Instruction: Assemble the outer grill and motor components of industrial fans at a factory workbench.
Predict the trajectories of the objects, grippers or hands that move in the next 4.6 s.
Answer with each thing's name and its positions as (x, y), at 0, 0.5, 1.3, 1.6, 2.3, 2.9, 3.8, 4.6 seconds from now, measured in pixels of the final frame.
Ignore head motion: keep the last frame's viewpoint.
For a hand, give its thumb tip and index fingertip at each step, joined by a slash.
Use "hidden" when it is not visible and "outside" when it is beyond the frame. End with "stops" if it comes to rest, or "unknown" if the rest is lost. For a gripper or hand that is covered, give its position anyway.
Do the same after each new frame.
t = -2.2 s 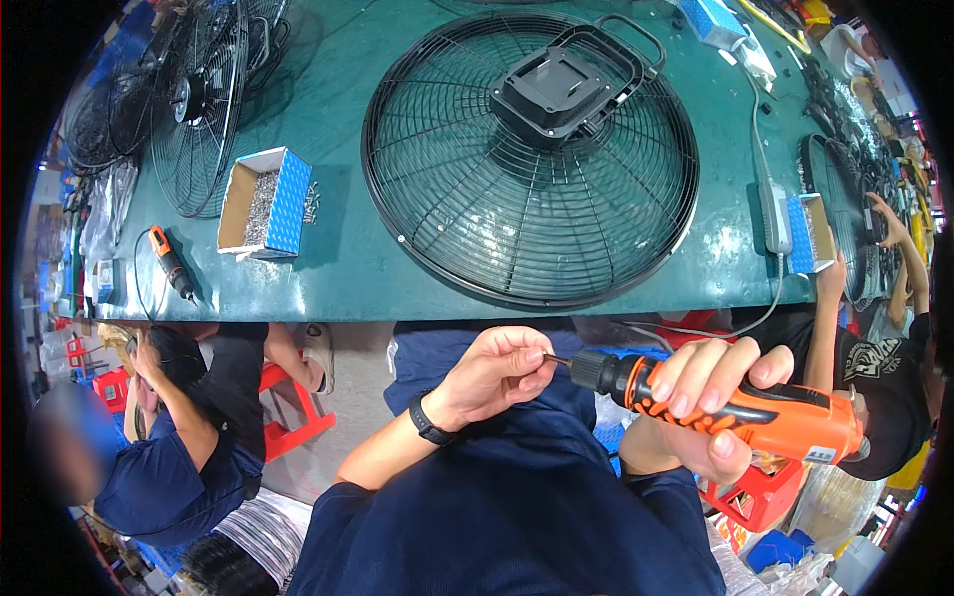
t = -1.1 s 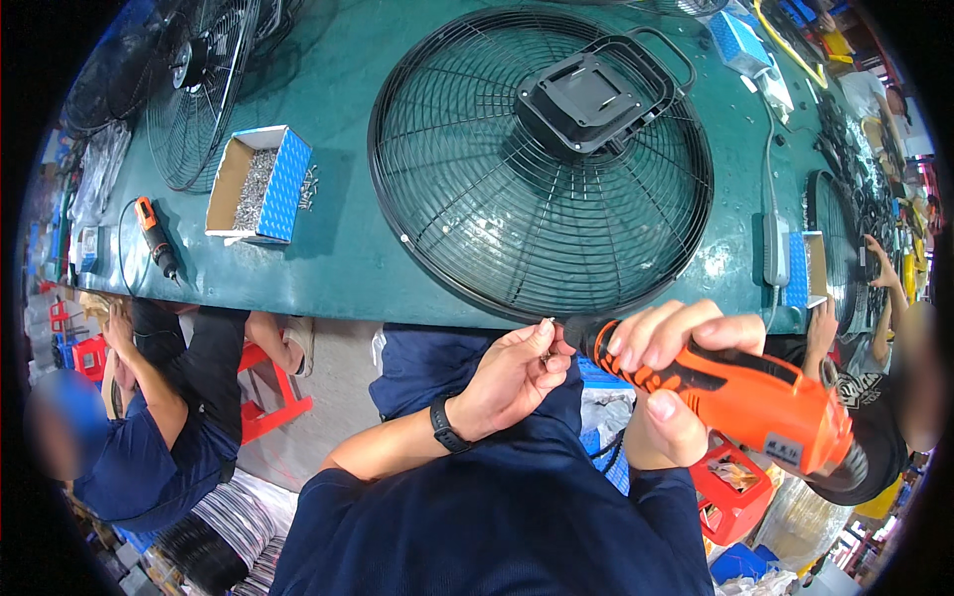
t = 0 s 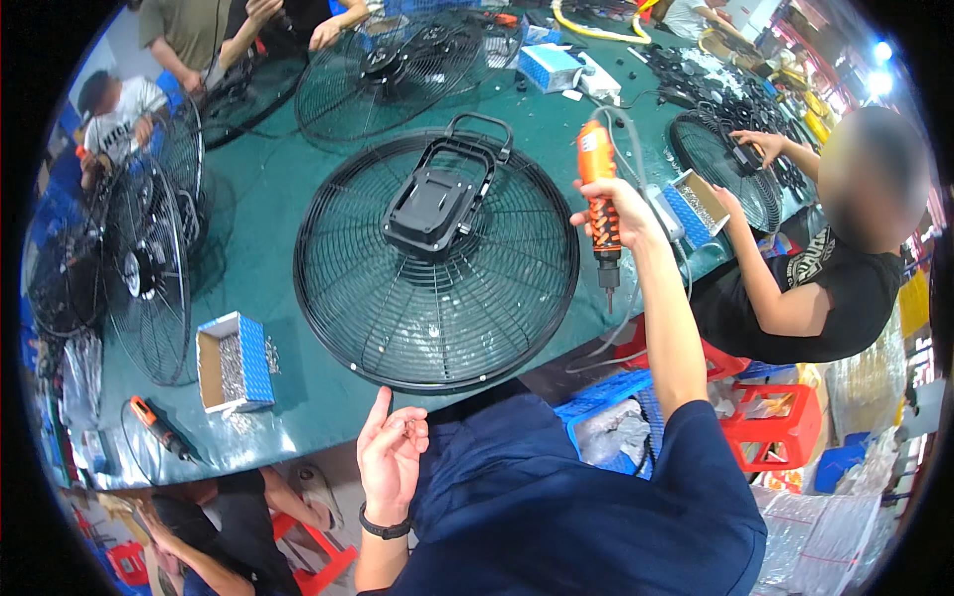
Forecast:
orange electric screwdriver: (601, 206) (609, 317) (648, 383) (621, 415) (602, 428) (578, 413) (507, 383) (598, 236)
handful of small screws: hidden hidden hidden (486, 409) (479, 415) (487, 413) (465, 417) hidden
left hand: (395, 419)/(389, 386) (300, 335)/(298, 318) (472, 416)/(477, 402) (470, 407)/(480, 402) (470, 405)/(481, 397) (478, 382)/(494, 389) (458, 401)/(479, 389) (412, 413)/(429, 396)
right hand: (581, 190)/(583, 187) (599, 327)/(580, 285) (641, 418)/(661, 350) (622, 456)/(648, 388) (590, 469)/(616, 409) (560, 441)/(582, 377) (487, 420)/(468, 362) (607, 207)/(587, 190)

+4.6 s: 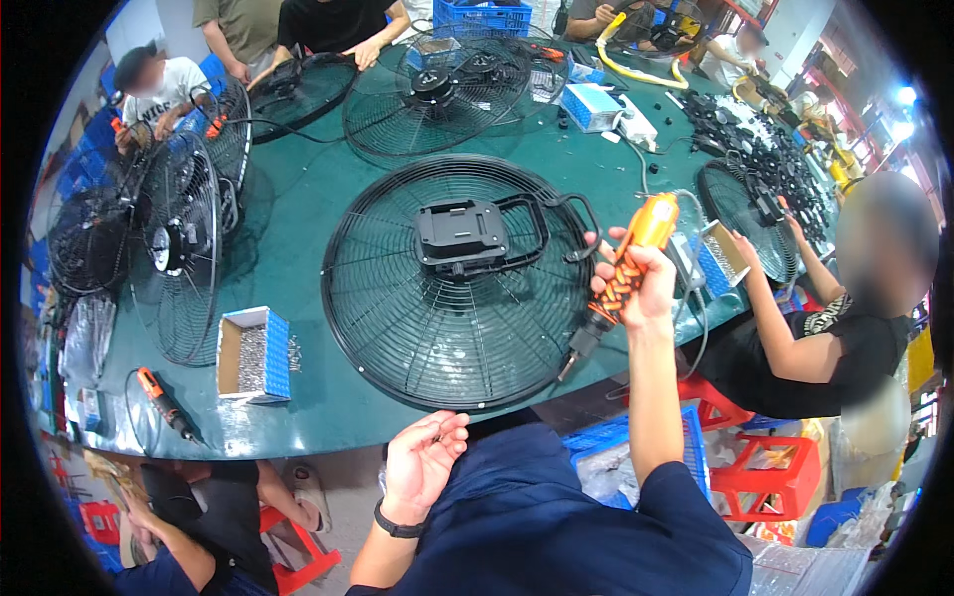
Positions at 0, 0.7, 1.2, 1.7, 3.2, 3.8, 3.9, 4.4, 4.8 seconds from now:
black fan grill with motor assembly: (459, 277) (460, 288) (460, 288) (460, 288) (460, 288) (460, 289) (464, 289) (492, 282) (483, 280)
orange electric screwdriver: (625, 279) (672, 367) (634, 446) (632, 433) (570, 375) (616, 335) (636, 329) (705, 298) (595, 358)
handful of small screws: hidden hidden (495, 448) (505, 445) (477, 442) hidden hidden hidden hidden
left hand: (428, 428)/(446, 414) (449, 435)/(456, 427) (489, 426)/(504, 432) (496, 434)/(511, 444) (477, 425)/(497, 414) (467, 430)/(490, 422) (463, 416)/(492, 425) (423, 359)/(435, 415) (385, 372)/(394, 381)
right hand: (636, 252)/(619, 234) (665, 372)/(665, 321) (626, 475)/(654, 419) (629, 456)/(648, 399) (539, 400)/(552, 345) (620, 318)/(608, 299) (651, 310)/(628, 285) (745, 273)/(703, 235) (592, 365)/(574, 337)

